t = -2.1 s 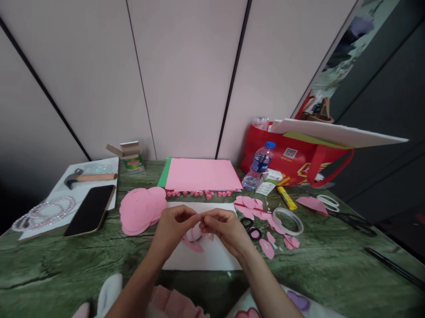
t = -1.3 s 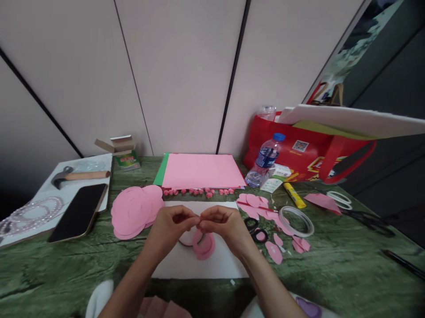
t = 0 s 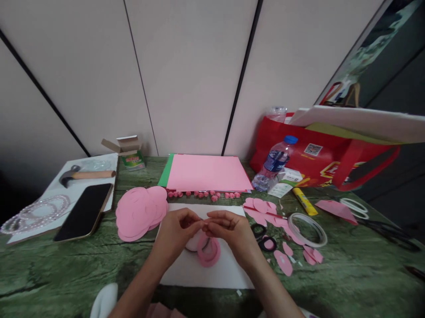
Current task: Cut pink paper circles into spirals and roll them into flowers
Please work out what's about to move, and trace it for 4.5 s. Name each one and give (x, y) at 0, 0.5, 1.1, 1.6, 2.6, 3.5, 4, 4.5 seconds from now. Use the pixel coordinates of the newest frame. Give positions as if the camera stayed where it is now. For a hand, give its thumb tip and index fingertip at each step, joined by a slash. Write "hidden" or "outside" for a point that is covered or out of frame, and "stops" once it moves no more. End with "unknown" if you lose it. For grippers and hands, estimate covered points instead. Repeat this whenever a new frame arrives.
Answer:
left hand: (205, 222)/(203, 228) (202, 220)/(203, 227) (205, 221)/(206, 227) (203, 221)/(205, 228) (205, 223)/(206, 230) (210, 226)/(211, 227) (212, 229)/(211, 220) (213, 230)/(212, 221)
right hand: (210, 224)/(209, 216) (211, 223)/(211, 212) (212, 224)/(213, 210) (211, 227)/(212, 209) (211, 225)/(213, 210) (209, 232)/(216, 221) (210, 232)/(218, 221) (211, 233)/(218, 225)

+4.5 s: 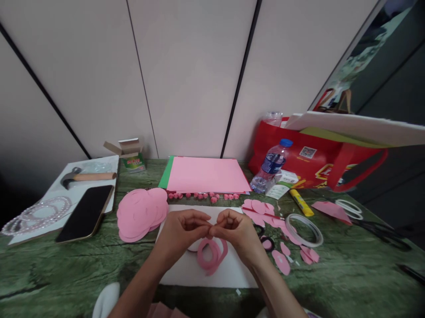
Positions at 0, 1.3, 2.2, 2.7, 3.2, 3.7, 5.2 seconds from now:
pink paper spiral: (211, 253) (207, 267) (207, 257) (206, 254) (205, 252) stops
small open green cardboard box: (132, 157) (132, 157) (132, 157) (132, 157) (135, 153) (130, 161) (97, 146)
left hand: (214, 229)/(212, 221) (215, 251)/(224, 233) (208, 216)/(204, 202) (152, 163)/(153, 159) (128, 148)/(121, 148) (132, 171)/(129, 171) (97, 150)/(94, 149)
right hand: (212, 232)/(218, 224) (207, 257)/(205, 225) (215, 218)/(207, 213) (216, 216)/(211, 217) (214, 217)/(208, 218) (212, 219)/(206, 220) (209, 222)/(206, 225)

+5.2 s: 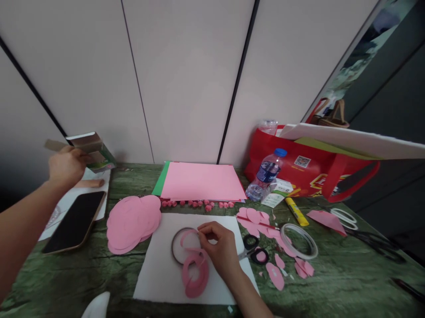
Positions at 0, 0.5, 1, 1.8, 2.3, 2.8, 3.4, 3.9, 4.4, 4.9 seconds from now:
pink paper spiral: (195, 268) (194, 268) (194, 272) (195, 273) (201, 276) (200, 283) (198, 276) stops
small open green cardboard box: (90, 153) (88, 158) (84, 165) stops
right hand: (202, 234)/(199, 238) (202, 236)/(198, 239) (200, 235)/(198, 236) (204, 233)/(204, 231) (212, 227)/(213, 220) (209, 239)/(213, 231) (208, 236)/(211, 232) (209, 237)/(209, 236) (204, 247)/(207, 246) (204, 246)/(205, 248)

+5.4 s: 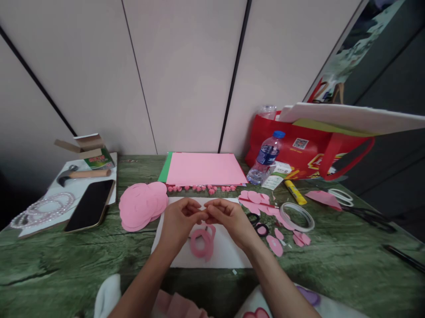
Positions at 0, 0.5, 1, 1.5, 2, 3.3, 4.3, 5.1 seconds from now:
left hand: (206, 214)/(202, 210) (195, 207)/(192, 201) (197, 209)/(196, 201) (202, 214)/(201, 201) (207, 210)/(208, 207) (204, 209)/(207, 211) stops
right hand: (209, 208)/(205, 207) (207, 207)/(205, 214) (210, 227)/(215, 240) (202, 216)/(198, 211) (210, 208)/(206, 205) (209, 207)/(212, 204) stops

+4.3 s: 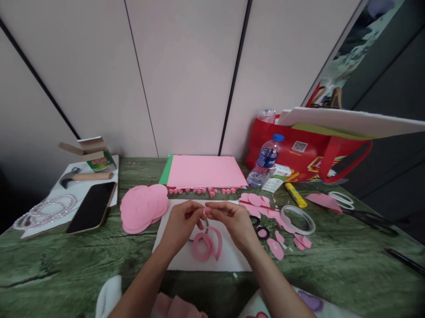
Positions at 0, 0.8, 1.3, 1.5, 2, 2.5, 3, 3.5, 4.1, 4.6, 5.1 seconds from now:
pink paper spiral: (206, 242) (207, 242) (206, 242) (206, 242) (208, 239) (219, 232) (217, 233) stops
left hand: (204, 211)/(208, 213) (204, 211)/(208, 213) (204, 210)/(207, 213) (204, 210)/(207, 213) (205, 210)/(207, 213) (212, 215)/(215, 217) (208, 214)/(213, 216) (206, 210)/(211, 212) (205, 212)/(212, 214) stops

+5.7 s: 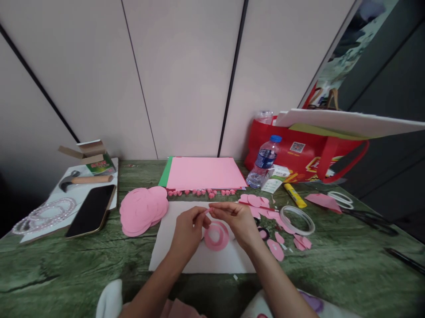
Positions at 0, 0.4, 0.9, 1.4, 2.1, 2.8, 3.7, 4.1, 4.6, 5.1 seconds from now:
pink paper spiral: (216, 235) (216, 235) (216, 234) (215, 233) (215, 231) (214, 227) stops

